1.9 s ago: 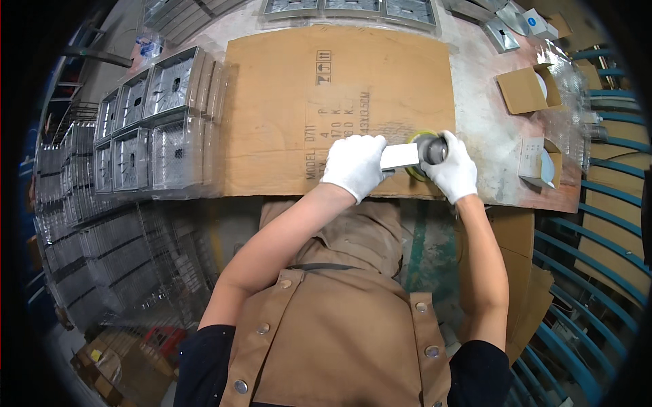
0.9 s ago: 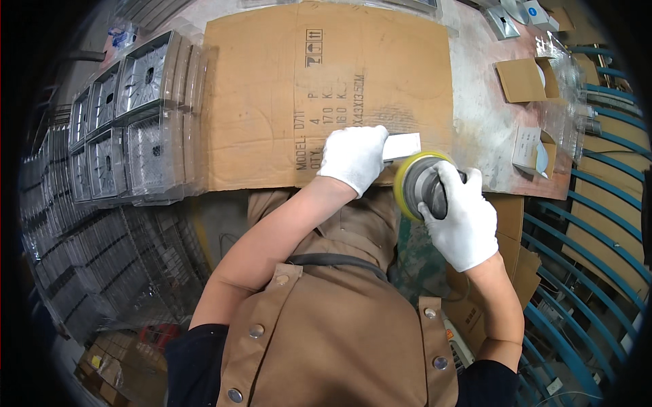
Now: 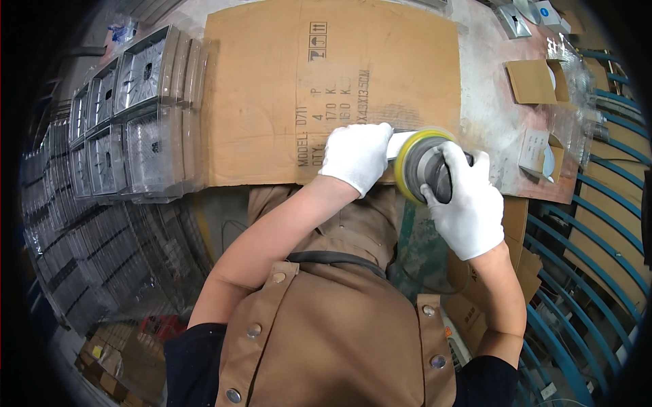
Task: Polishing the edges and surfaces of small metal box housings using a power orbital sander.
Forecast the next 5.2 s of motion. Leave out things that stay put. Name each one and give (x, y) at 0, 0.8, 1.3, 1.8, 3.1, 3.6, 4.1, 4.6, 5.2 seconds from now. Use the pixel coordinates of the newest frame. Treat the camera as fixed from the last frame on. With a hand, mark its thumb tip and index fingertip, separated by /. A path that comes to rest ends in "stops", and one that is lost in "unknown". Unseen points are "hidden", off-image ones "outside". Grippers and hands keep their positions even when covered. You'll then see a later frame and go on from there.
orbital sander with yellow pad: (428, 168) (429, 179) (433, 173) (462, 180) (469, 158) (444, 125) (444, 114) (443, 120) (459, 130)
left hand: (381, 147)/(380, 144) (385, 148)/(379, 143) (383, 145)/(382, 142) (394, 150)/(381, 141) stops
right hand: (432, 193)/(441, 150) (436, 194)/(445, 152) (437, 189)/(450, 148) (459, 194)/(482, 153) (464, 167)/(501, 131) (445, 134)/(454, 92) (447, 124)/(455, 82) (447, 130)/(457, 88) (460, 140)/(476, 98)

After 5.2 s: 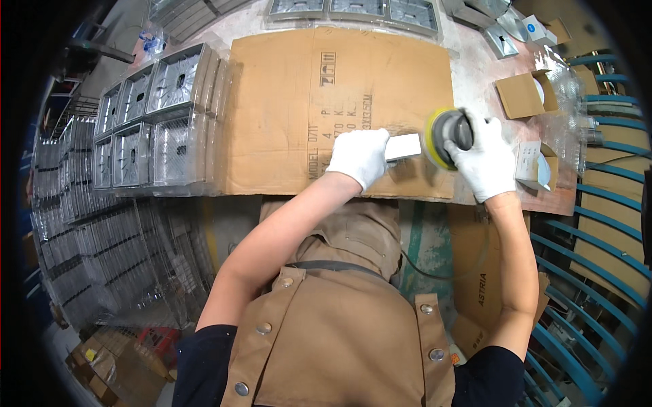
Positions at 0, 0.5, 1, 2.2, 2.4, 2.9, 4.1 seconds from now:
square metal box housing: (397, 148) (399, 139) (360, 152) (389, 144) (407, 135) (389, 145) (393, 141)
orbital sander with yellow pad: (448, 137) (473, 172) (379, 139) (374, 170) (360, 165) (366, 179) (371, 174)
left hand: (395, 161)/(380, 147) (387, 156)/(370, 142) (360, 158)/(359, 149) (362, 152)/(359, 150) (363, 150)/(360, 150) (364, 154)/(360, 150) (368, 160)/(364, 151)
right hand: (450, 147)/(460, 107) (470, 178)/(504, 146) (387, 148)/(381, 112) (376, 187)/(367, 146) (373, 187)/(362, 146) (378, 198)/(367, 159) (383, 195)/(373, 155)

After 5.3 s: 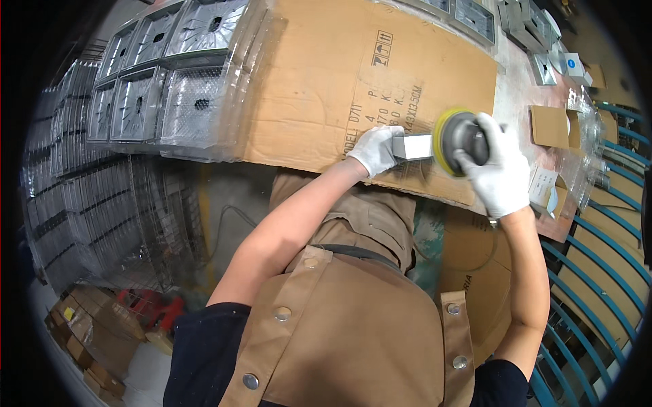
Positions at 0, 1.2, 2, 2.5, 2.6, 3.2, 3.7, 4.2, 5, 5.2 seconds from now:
square metal box housing: (421, 148) (438, 147) (420, 146) (469, 148) (416, 147) (430, 152) (416, 152) (432, 150) (422, 153) (430, 152)
orbital sander with yellow pad: (461, 142) (440, 178) (440, 172) (437, 164) (441, 170) (482, 156) (461, 162) (487, 160) (468, 157) (476, 155)
left hand: (400, 150)/(404, 140) (412, 153)/(412, 148) (411, 153)/(412, 148) (413, 153)/(414, 147) (411, 155)/(413, 149) (407, 157)/(408, 147) (412, 157)/(411, 152) (415, 155)/(411, 145) (424, 161)/(420, 149) (422, 162)/(420, 151)
right hand: (464, 153)/(476, 117) (446, 199)/(446, 158) (445, 196)/(445, 155) (451, 189)/(440, 149) (454, 192)/(447, 152) (482, 167)/(499, 133) (463, 180)/(479, 142) (486, 171)/(510, 135) (472, 158)/(481, 126) (480, 158)/(487, 118)

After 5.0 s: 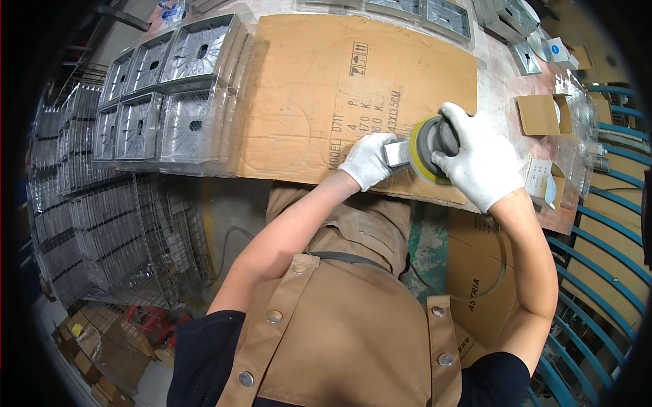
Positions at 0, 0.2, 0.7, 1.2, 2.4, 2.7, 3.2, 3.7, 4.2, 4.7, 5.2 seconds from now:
square metal box housing: (399, 153) (408, 151) (412, 159) (391, 145) (386, 143) (397, 156) (381, 156) (386, 157) (386, 155) (379, 160) (387, 155)
orbital sander with yellow pad: (438, 148) (448, 144) (453, 149) (457, 177) (434, 166) (479, 162) (423, 145) (412, 136) (420, 132) (400, 137) (424, 122)
left hand: (402, 161)/(397, 150) (401, 162)/(397, 152) (401, 164)/(397, 160) (386, 167)/(384, 164) (382, 165)/(379, 166) (379, 179)/(374, 169) (382, 167)/(382, 148) (379, 170)/(379, 154) (384, 165)/(382, 157) (381, 166)/(381, 158) (378, 169)/(378, 157)
right hand: (443, 147)/(447, 113) (452, 147)/(453, 105) (457, 139)/(460, 111) (453, 188)/(476, 162) (430, 177)/(444, 156) (473, 170)/(504, 147) (428, 158)/(434, 108) (420, 138)/(415, 94) (427, 137)/(423, 92) (408, 142)/(399, 96) (428, 121)/(430, 83)

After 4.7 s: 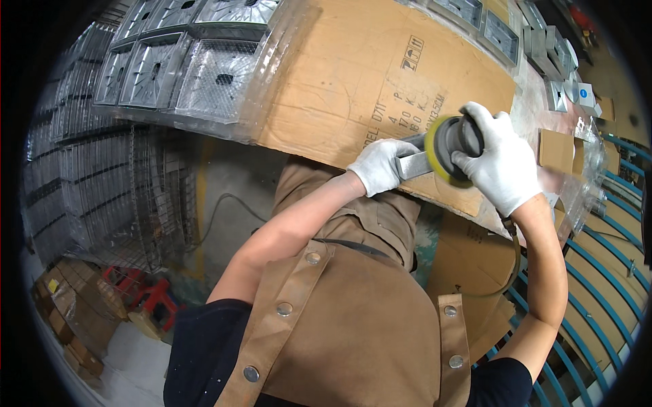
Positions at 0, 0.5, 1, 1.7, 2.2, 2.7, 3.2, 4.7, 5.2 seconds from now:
square metal box housing: (416, 160) (423, 157) (424, 154) (415, 157) (393, 161) (426, 152) (440, 141) stops
orbital sander with yellow pad: (455, 149) (475, 138) (497, 156) (476, 144) (445, 149) (483, 152) (469, 169) (471, 180) (473, 172)
left hand: (417, 167)/(418, 159) (412, 168)/(413, 156) (415, 171)/(419, 151) (406, 172)/(409, 153) (405, 169)/(411, 155) (412, 171)/(414, 151) (420, 155)/(447, 121) (427, 140)/(428, 136) (429, 140)/(429, 135)
right hand: (462, 155)/(465, 110) (480, 139)/(490, 104) (495, 164)/(524, 135) (485, 140)/(490, 116) (449, 173)/(455, 128) (483, 154)/(508, 130) (465, 176)/(487, 157) (469, 196)/(488, 163) (474, 188)/(491, 154)

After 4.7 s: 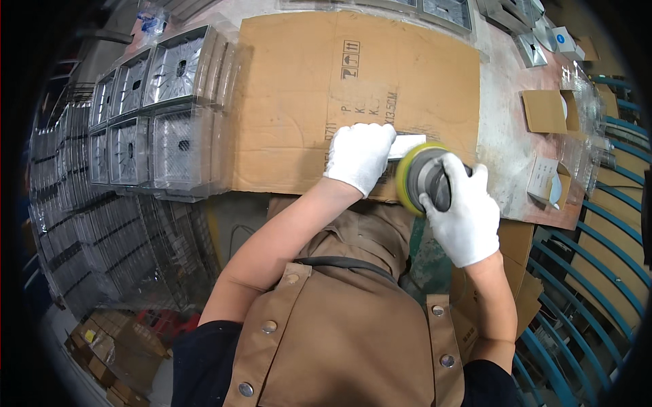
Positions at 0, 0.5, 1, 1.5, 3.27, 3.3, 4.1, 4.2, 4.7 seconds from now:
square metal box housing: (400, 146) (401, 143) (400, 143) (400, 143) (389, 156) (392, 156) (373, 160) stops
orbital sander with yellow pad: (429, 180) (429, 170) (431, 171) (447, 182) (418, 163) (424, 165) (393, 161) stops
left hand: (382, 146)/(381, 142) (384, 146)/(382, 141) (384, 146)/(381, 139) (387, 155)/(382, 140) (375, 165)/(371, 150) (374, 165)/(368, 149) (375, 167)/(373, 153) (378, 168)/(374, 153) (379, 164)/(374, 155)
right hand: (432, 196)/(444, 156) (436, 187)/(445, 146) (437, 183)/(449, 143) (448, 197)/(473, 153) (417, 176)/(424, 129) (427, 175)/(439, 128) (402, 168)/(406, 116) (402, 170)/(401, 118) (400, 157)/(401, 114)

